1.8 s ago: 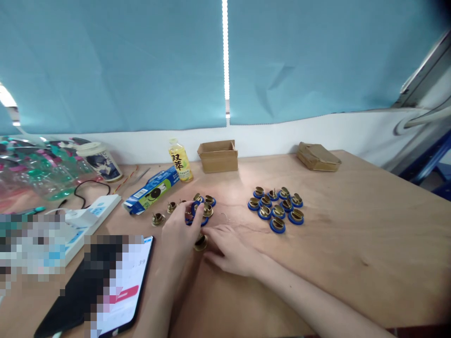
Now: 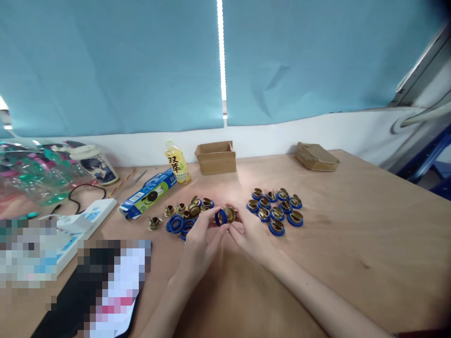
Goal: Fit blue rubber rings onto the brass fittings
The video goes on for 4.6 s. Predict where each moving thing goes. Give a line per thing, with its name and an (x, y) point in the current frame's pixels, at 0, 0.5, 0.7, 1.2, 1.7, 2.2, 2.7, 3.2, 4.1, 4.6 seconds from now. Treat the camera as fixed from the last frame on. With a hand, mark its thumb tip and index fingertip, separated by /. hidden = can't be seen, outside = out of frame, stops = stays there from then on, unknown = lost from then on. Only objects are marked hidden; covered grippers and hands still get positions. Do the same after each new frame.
brass fitting: (228, 215) (221, 221) (218, 220) (223, 221) (226, 219) (226, 222) (226, 227) stops
blue rubber ring: (221, 217) (227, 218) (223, 218) (223, 220) (226, 219) (226, 222) (226, 226) stops
left hand: (224, 225)/(221, 209) (227, 226)/(223, 211) (227, 226)/(220, 209) (228, 228)/(223, 209) (219, 218)/(222, 210) (220, 219)/(222, 212) (223, 221)/(225, 219) (225, 220)/(228, 226) (220, 219)/(222, 228) (220, 219)/(222, 229)
right hand: (231, 223)/(224, 204) (231, 230)/(221, 207) (229, 228)/(223, 203) (230, 215)/(222, 214) (232, 213)/(226, 214) (231, 216)/(224, 215) (232, 221)/(225, 221) (233, 222)/(220, 220) (234, 226)/(218, 230) (233, 227)/(220, 232)

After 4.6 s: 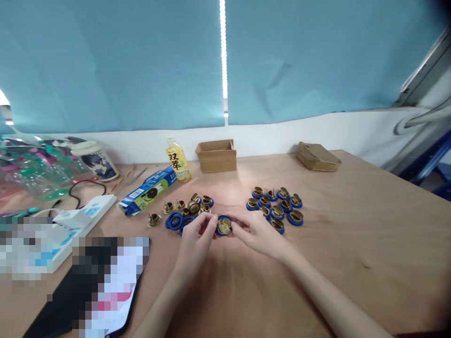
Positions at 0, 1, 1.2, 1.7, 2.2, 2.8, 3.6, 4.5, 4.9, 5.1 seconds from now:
brass fitting: (224, 226) (224, 228) (223, 226) (228, 219) (227, 218) (224, 220) (226, 225) (211, 213) stops
blue rubber ring: (224, 224) (224, 226) (223, 224) (228, 221) (227, 220) (224, 221) (226, 224) (211, 215) stops
left hand: (219, 217)/(220, 227) (220, 219)/(221, 228) (221, 217)/(222, 228) (226, 222)/(227, 216) (226, 223)/(223, 211) (222, 224)/(220, 212) (225, 219)/(226, 226) (218, 215)/(211, 203) (224, 224)/(214, 207) (222, 222)/(212, 205)
right hand: (231, 225)/(218, 229) (231, 225)/(215, 222) (228, 221)/(218, 220) (230, 212)/(226, 215) (231, 212)/(226, 214) (232, 222)/(221, 213) (232, 219)/(222, 215) (232, 215)/(226, 211) (223, 229)/(228, 226) (224, 230)/(228, 225)

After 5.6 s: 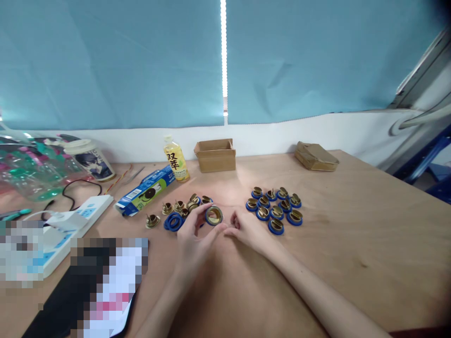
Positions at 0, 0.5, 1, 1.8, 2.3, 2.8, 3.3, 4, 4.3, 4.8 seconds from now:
brass fitting: (214, 215) (216, 218) (216, 217) (215, 218) (221, 222) (223, 224) (223, 225) (223, 229) (223, 229) (226, 228)
blue rubber ring: (214, 216) (216, 219) (216, 218) (215, 219) (219, 223) (223, 225) (223, 226) stops
left hand: (223, 223)/(211, 206) (223, 225)/(214, 207) (224, 225)/(214, 207) (224, 225)/(214, 207) (227, 228)/(224, 212) (229, 231)/(225, 215) (229, 231)/(226, 215) (230, 233)/(228, 217) (229, 233)/(227, 218) (232, 237)/(226, 216)
right hand: (225, 232)/(231, 224) (225, 232)/(233, 221) (227, 228)/(233, 227) (237, 222)/(233, 220) (234, 216)/(234, 217) (230, 218)/(232, 220) (232, 217)/(232, 221) (226, 223)/(231, 227) (225, 226)/(232, 229) (226, 218)/(228, 227)

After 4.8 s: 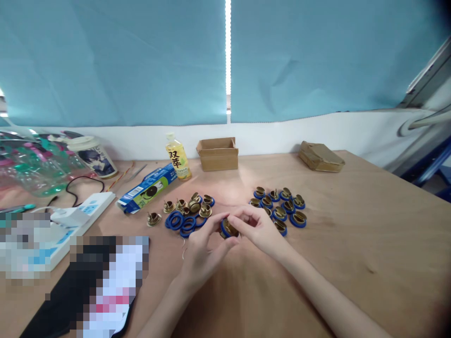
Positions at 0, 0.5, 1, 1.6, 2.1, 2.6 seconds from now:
brass fitting: (228, 228) (226, 225) (228, 222) (224, 228) (226, 240) hidden
blue rubber ring: (226, 229) (224, 225) (226, 223) (228, 223) (224, 242) hidden
left hand: (234, 237)/(228, 216) (229, 229)/(225, 209) (234, 234)/(225, 214) (232, 230)/(228, 216) (235, 240)/(230, 238) (236, 240)/(233, 239)
right hand: (229, 218)/(230, 227) (230, 221)/(232, 222) (238, 233)/(236, 237) (226, 220)/(234, 231) (228, 231)/(233, 233) (246, 227)/(239, 223)

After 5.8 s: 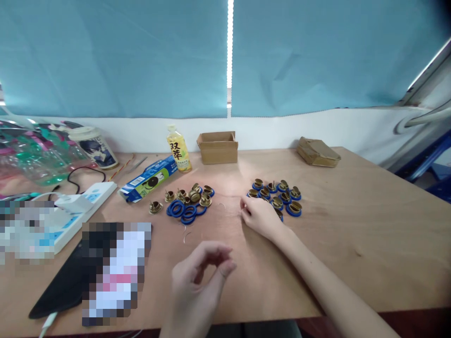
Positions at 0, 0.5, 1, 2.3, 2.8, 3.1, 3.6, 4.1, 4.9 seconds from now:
brass fitting: (205, 200) (205, 200) (205, 200) (206, 193) (206, 195) (212, 205) (240, 269) (241, 269) (237, 271)
blue rubber ring: (189, 211) (189, 211) hidden hidden hidden (212, 206) (241, 270) (241, 271) (235, 271)
left hand: (229, 258)/(228, 257) (187, 236)/(195, 226) (201, 210)/(196, 201) (209, 197)/(210, 192) (209, 198)/(210, 186) (216, 214)/(209, 198) (243, 281)/(234, 257) (243, 280)/(238, 259) (225, 279)/(226, 251)
right hand: (246, 209)/(243, 210) (250, 209)/(244, 208) (241, 210)/(241, 213) (233, 222)/(234, 227) (237, 215)/(239, 219) (241, 208)/(242, 213) (255, 252)/(250, 256) (249, 258)/(241, 265) (245, 269)/(233, 270)

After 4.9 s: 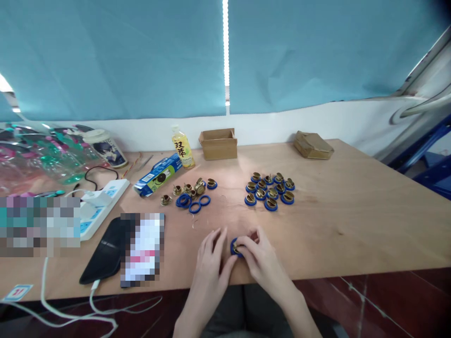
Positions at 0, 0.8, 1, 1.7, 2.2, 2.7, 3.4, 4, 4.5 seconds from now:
left hand: (228, 254)/(228, 233) (234, 239)/(238, 236) (228, 236)/(233, 235) (234, 241)/(235, 244) (233, 237)/(237, 237) (237, 246)/(237, 233) (238, 248)/(237, 234) (235, 244)/(238, 238) (230, 240)/(234, 236)
right hand: (244, 245)/(234, 246) (248, 247)/(239, 245) (247, 239)/(240, 231) (243, 250)/(233, 245) (242, 240)/(235, 241) (244, 241)/(239, 233) (243, 243)/(241, 237) stops

